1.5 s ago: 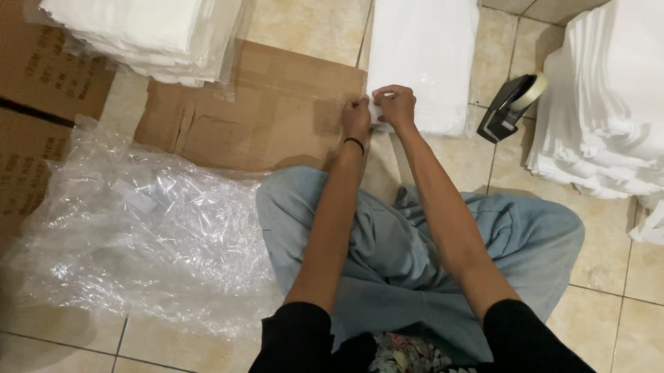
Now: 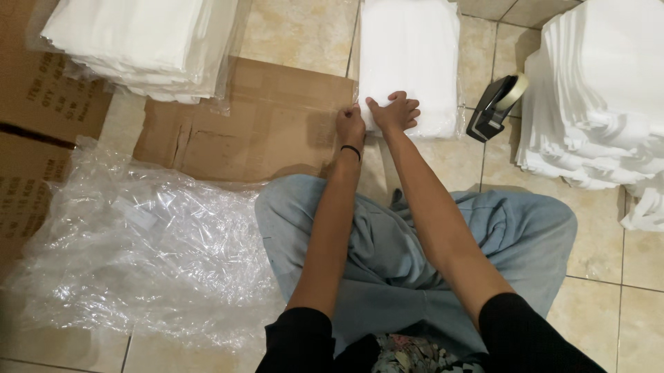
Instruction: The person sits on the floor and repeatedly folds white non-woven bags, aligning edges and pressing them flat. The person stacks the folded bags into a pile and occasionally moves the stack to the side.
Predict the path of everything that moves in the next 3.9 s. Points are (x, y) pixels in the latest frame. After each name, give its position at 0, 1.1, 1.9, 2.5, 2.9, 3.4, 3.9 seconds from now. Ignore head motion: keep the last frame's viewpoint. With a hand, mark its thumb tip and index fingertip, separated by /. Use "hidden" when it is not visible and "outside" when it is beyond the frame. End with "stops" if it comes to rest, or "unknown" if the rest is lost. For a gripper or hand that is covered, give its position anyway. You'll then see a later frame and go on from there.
plastic-wrapped pack of white bags: (410, 66) (412, 68) (411, 67) (411, 68) (437, 56) (481, 74) (472, 69)
left hand: (357, 105)/(355, 109) (357, 104)/(355, 110) (356, 108)/(354, 113) (361, 93)/(358, 89) (442, 88)/(414, 52) (439, 110)/(424, 81) (447, 111)/(438, 77)
right hand: (368, 101)/(390, 100) (369, 98)/(389, 103) (364, 102)/(384, 104) (431, 118)/(450, 107) (447, 113)/(424, 116) (492, 109)/(479, 94) (452, 125)/(475, 81)

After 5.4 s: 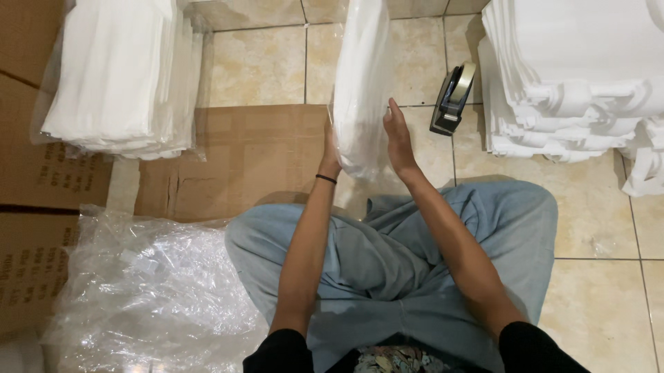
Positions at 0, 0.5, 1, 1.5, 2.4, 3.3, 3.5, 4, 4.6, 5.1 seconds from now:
plastic-wrapped pack of white bags: (362, 85) (352, 107) (354, 115) (360, 113) (367, 123) (321, 97) (232, 72) (123, 70) (125, 67) (119, 64)
left hand: (359, 112)/(346, 89) (401, 134)/(393, 109) (326, 129)/(308, 134) (331, 133)/(321, 136) (305, 135)/(309, 137) (282, 142)/(261, 116) (162, 125)/(144, 125) (92, 136)/(70, 158) (93, 118)/(70, 128) (98, 122)/(88, 132)
right hand: (386, 114)/(392, 97) (394, 104)/(381, 98) (404, 124)/(417, 124) (400, 119)/(409, 126) (389, 143)/(391, 168) (346, 127)/(346, 119) (259, 104)/(258, 88) (131, 79)/(138, 83) (121, 46)/(148, 33) (134, 62)/(156, 51)

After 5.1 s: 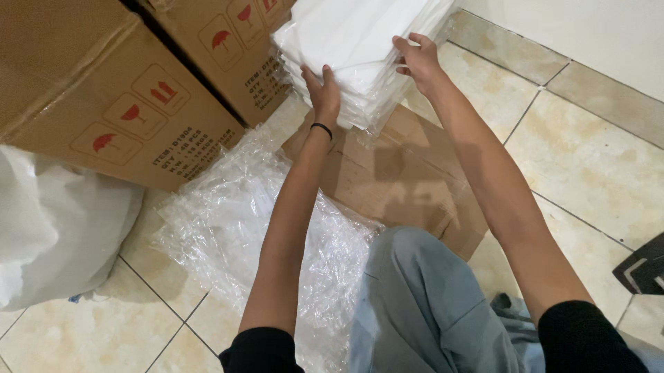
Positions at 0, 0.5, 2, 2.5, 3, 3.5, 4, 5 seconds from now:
left hand: (323, 66)/(301, 66) (333, 102)/(315, 110) (556, 272)/(560, 269) outside outside outside outside outside
right hand: (395, 36)/(410, 35) (410, 84)/(414, 81) (573, 290)/(572, 270) outside outside outside outside outside

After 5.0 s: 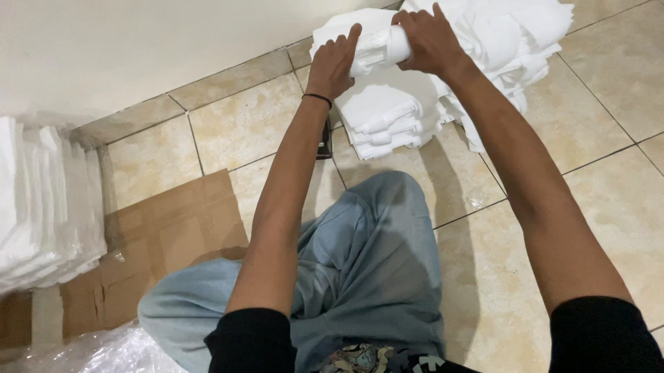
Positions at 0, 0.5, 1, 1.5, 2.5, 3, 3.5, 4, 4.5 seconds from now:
bundle of white non-woven bags: (376, 54) (307, 106) (243, 155) (263, 177) (250, 170) (246, 175) (243, 170) stops

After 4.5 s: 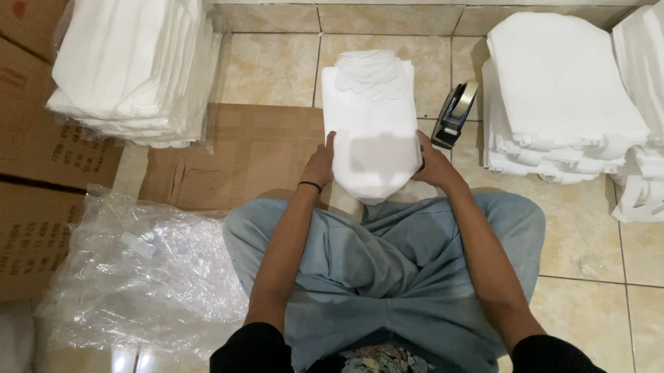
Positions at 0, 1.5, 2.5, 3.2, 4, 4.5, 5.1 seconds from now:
left hand: (324, 171)/(332, 132) (372, 185)/(369, 176) (375, 170)/(373, 166) (368, 173)/(371, 175) (369, 177)/(375, 174) (372, 171)/(377, 172) (376, 170)/(375, 165)
right hand: (406, 178)/(416, 132) (379, 171)/(377, 173) (385, 178)/(383, 177) (380, 191)/(380, 183) (380, 185)/(384, 182) (382, 175)/(382, 173) (382, 164)/(385, 168)

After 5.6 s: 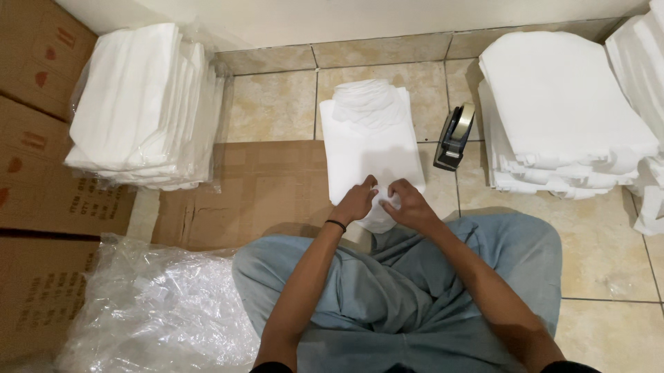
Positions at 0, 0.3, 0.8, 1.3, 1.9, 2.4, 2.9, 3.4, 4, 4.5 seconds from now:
left hand: (376, 190)/(376, 186) (375, 188)/(375, 184) (375, 188)/(375, 186) (376, 188)/(376, 186) (377, 189)/(376, 186) (376, 188)/(375, 186) (374, 189)/(375, 187) (383, 194)/(374, 195) (374, 199)/(370, 196) (373, 195)/(367, 200)
right hand: (382, 203)/(389, 196) (380, 223)/(382, 209) (383, 221)/(383, 193) (384, 234)/(377, 214) (381, 216)/(384, 211) (382, 205)/(383, 202) (381, 199)/(382, 198) (381, 194)/(383, 198) stops

